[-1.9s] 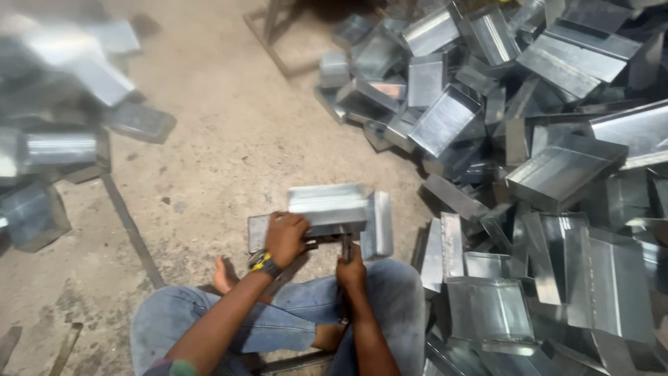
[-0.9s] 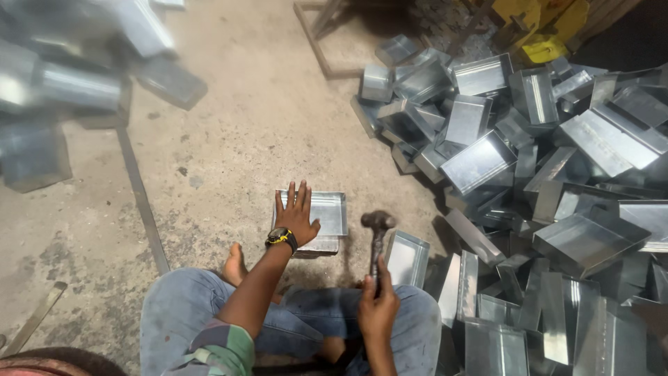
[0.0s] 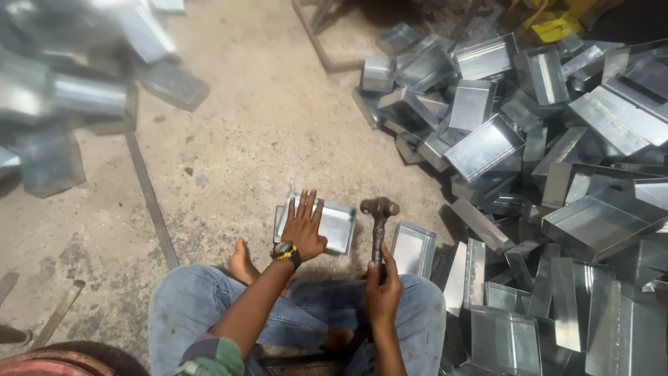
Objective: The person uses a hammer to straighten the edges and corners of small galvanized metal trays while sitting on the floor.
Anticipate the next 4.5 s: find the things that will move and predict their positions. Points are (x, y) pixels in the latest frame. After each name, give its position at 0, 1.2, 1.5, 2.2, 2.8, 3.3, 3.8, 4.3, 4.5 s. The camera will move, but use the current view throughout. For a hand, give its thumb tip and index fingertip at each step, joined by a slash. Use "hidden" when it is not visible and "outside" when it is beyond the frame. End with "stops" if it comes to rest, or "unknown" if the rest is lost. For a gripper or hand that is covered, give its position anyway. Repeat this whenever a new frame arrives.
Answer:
ball-peen hammer: (378, 232) (371, 232) (393, 228) (384, 230) (411, 252) (317, 233) (437, 212) (377, 217) (419, 221)
small galvanized metal tray: (317, 225) (309, 227) (308, 219) (313, 218) (315, 224) (326, 216) (308, 220) (307, 213) (317, 212)
left hand: (320, 237)/(313, 202) (311, 211)/(311, 200) (309, 212)/(311, 205) (317, 226)/(314, 206) (279, 229)/(272, 211) (289, 229)/(281, 208) (304, 207)/(306, 198) (278, 208)/(272, 185) (288, 212)/(293, 200)
right hand: (371, 264)/(383, 245) (367, 266)/(377, 248) (384, 268)/(401, 245) (376, 265)/(387, 243) (380, 283)/(409, 267) (317, 268)/(326, 244) (404, 260)/(437, 229) (377, 262)/(388, 233) (403, 267)/(427, 232)

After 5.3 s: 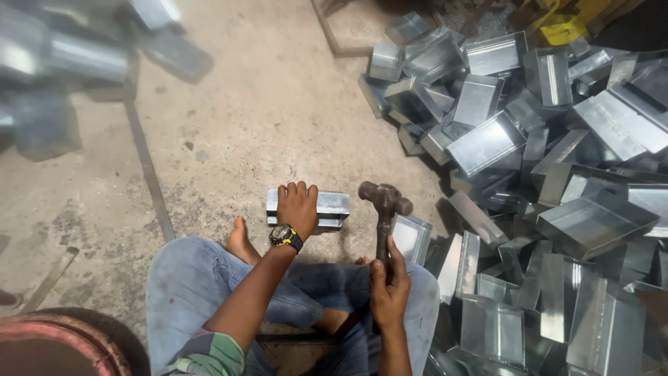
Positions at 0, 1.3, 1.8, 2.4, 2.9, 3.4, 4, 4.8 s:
ball-peen hammer: (384, 223) (329, 217) (365, 221) (415, 231) (437, 252) (433, 248) (415, 237) (372, 219)
small galvanized metal tray: (309, 207) (337, 202) (282, 143) hidden hidden hidden hidden hidden
small galvanized metal tray: (411, 239) (411, 239) (411, 239) (411, 239) (411, 239) (394, 213) (308, 198) (306, 217)
left hand: (309, 201)/(312, 194) (302, 220)/(292, 203) (267, 171)/(264, 174) (288, 182)/(277, 178) (337, 216)/(339, 213) (393, 240)/(388, 236) (320, 198)/(289, 172) (313, 228)/(300, 191)
right hand: (375, 260)/(388, 237) (327, 255)/(334, 234) (356, 253)/(370, 231) (397, 251)/(413, 239) (417, 268)/(437, 258) (412, 269)/(432, 257) (389, 272)/(410, 254) (366, 254)/(379, 233)

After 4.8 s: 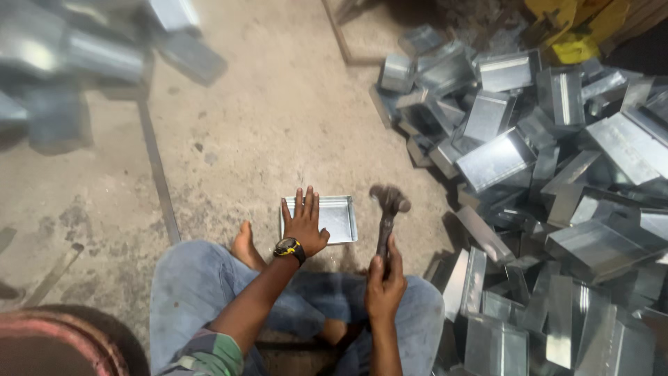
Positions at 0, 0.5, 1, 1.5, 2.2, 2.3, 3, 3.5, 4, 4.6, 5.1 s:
ball-peen hammer: (385, 225) (378, 227) (396, 230) (401, 226) (396, 241) (402, 233) (430, 238) (383, 230) (405, 228) (325, 223) (402, 209)
small galvanized metal tray: (319, 219) (323, 215) (325, 196) (320, 209) (327, 215) (332, 208) (329, 201) (330, 213) (336, 210) (338, 208) (327, 214)
left hand: (325, 231)/(314, 193) (320, 192)/(317, 188) (335, 209)/(326, 171) (331, 229)/(323, 202) (329, 195)/(334, 190) (329, 206)/(339, 198) (307, 203)/(298, 177) (291, 219)/(286, 193) (296, 218)/(292, 198) (298, 214)/(296, 202) (322, 197)/(324, 192)
right hand: (378, 259)/(391, 239) (373, 251)/(384, 235) (384, 264)/(399, 246) (387, 261)/(399, 244) (384, 264)/(398, 246) (392, 264)/(406, 243) (416, 277)/(437, 252) (376, 257)/(392, 233) (391, 266)/(405, 244) (330, 256)/(337, 233) (394, 256)/(412, 226)

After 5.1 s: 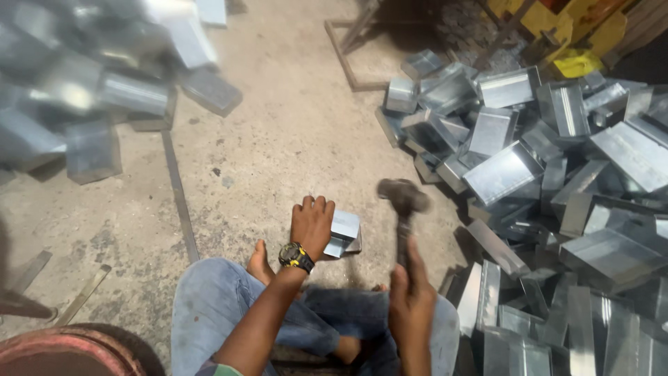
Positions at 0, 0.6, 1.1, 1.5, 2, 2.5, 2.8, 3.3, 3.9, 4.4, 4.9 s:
ball-peen hammer: (403, 222) (436, 225) (373, 229) (374, 237) (373, 238) (395, 250) (390, 263) (380, 269) (375, 259) (377, 266) (395, 248)
small galvanized metal tray: (332, 231) (322, 221) (322, 225) (324, 226) (325, 228) (316, 249) (186, 102) hidden hidden hidden hidden
small galvanized metal tray: (487, 295) (487, 295) (487, 295) (487, 295) (487, 295) (487, 295) (487, 295) (487, 295) (460, 258) (387, 223) (334, 232)
left hand: (327, 215)/(328, 210) (315, 225)/(319, 214) (321, 224)/(323, 216) (324, 228)/(323, 217) (323, 228)/(326, 216) (305, 235)/(305, 240) (211, 141)/(226, 144) (387, 237)/(391, 228) (455, 230)/(440, 234) (381, 229)/(374, 220) (344, 230)/(322, 201)
right hand: (398, 268)/(414, 238) (421, 265)/(443, 237) (377, 255)/(387, 232) (376, 270)/(385, 248) (374, 268)/(382, 248) (390, 269)/(398, 255) (385, 279)/(394, 265) (374, 283)/(383, 270) (368, 288)/(379, 274) (370, 286)/(379, 272) (388, 284)/(399, 262)

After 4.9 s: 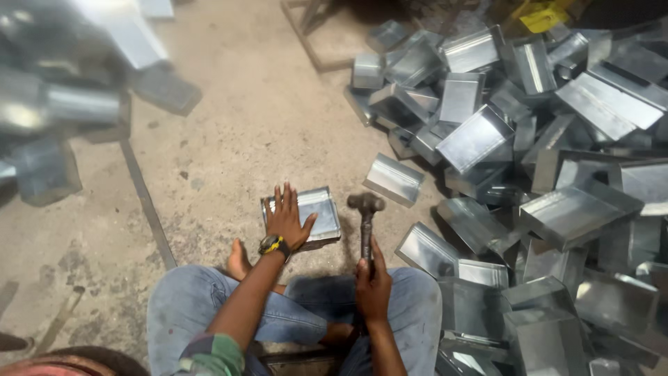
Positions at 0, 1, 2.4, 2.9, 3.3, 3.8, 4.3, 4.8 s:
ball-peen hammer: (366, 226) (347, 230) (383, 234) (367, 222) (350, 226) (379, 225) (439, 241) (385, 217)
small galvanized metal tray: (303, 216) (303, 211) (300, 202) (300, 199) (301, 223) (297, 226) (303, 210) (302, 215)
left hand: (316, 213)/(292, 187) (313, 221)/(303, 186) (316, 215)/(299, 185) (316, 213)/(308, 192) (319, 236)/(312, 211) (296, 210)/(295, 197) (313, 217)/(309, 200) (304, 213)/(307, 201)
right hand: (362, 262)/(372, 239) (352, 265)/(356, 241) (375, 274)/(390, 250) (363, 258)/(375, 238) (351, 258)/(360, 238) (375, 251)/(385, 234) (401, 276)/(417, 242) (377, 247)/(376, 243)

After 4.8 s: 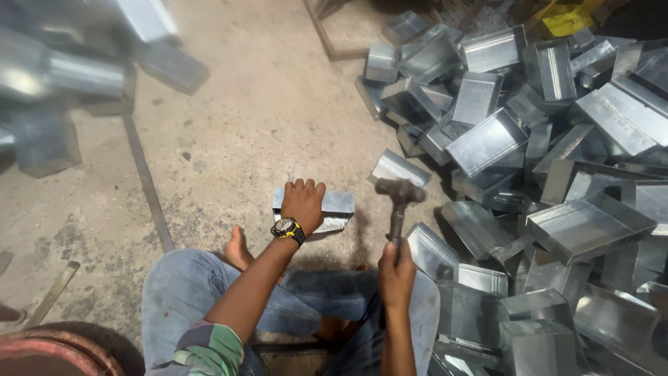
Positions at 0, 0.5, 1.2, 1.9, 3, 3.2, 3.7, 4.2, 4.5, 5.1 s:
ball-peen hammer: (398, 214) (385, 217) (351, 215) (336, 194) (413, 214) (469, 230) (393, 217) (359, 220) (371, 229) (382, 223)
small galvanized metal tray: (314, 206) (313, 203) (321, 206) (329, 206) (307, 210) (308, 210) (309, 211) (306, 208) (306, 213) (309, 208)
left hand: (315, 203)/(319, 192) (315, 204)/(315, 193) (291, 217)/(284, 200) (292, 216)/(288, 205) (334, 212)/(323, 194) (328, 219)/(321, 198) (318, 208)/(317, 200) (316, 210)/(316, 201) (315, 211)/(315, 201) (291, 212)/(277, 182)
right hand: (388, 243)/(386, 239) (378, 243)/(370, 243) (349, 237)/(348, 239) (317, 225)/(315, 214) (405, 248)/(406, 237) (441, 268)/(453, 243) (391, 251)/(398, 241) (368, 249)/(366, 247) (368, 255)/(364, 245) (376, 247)/(374, 240)

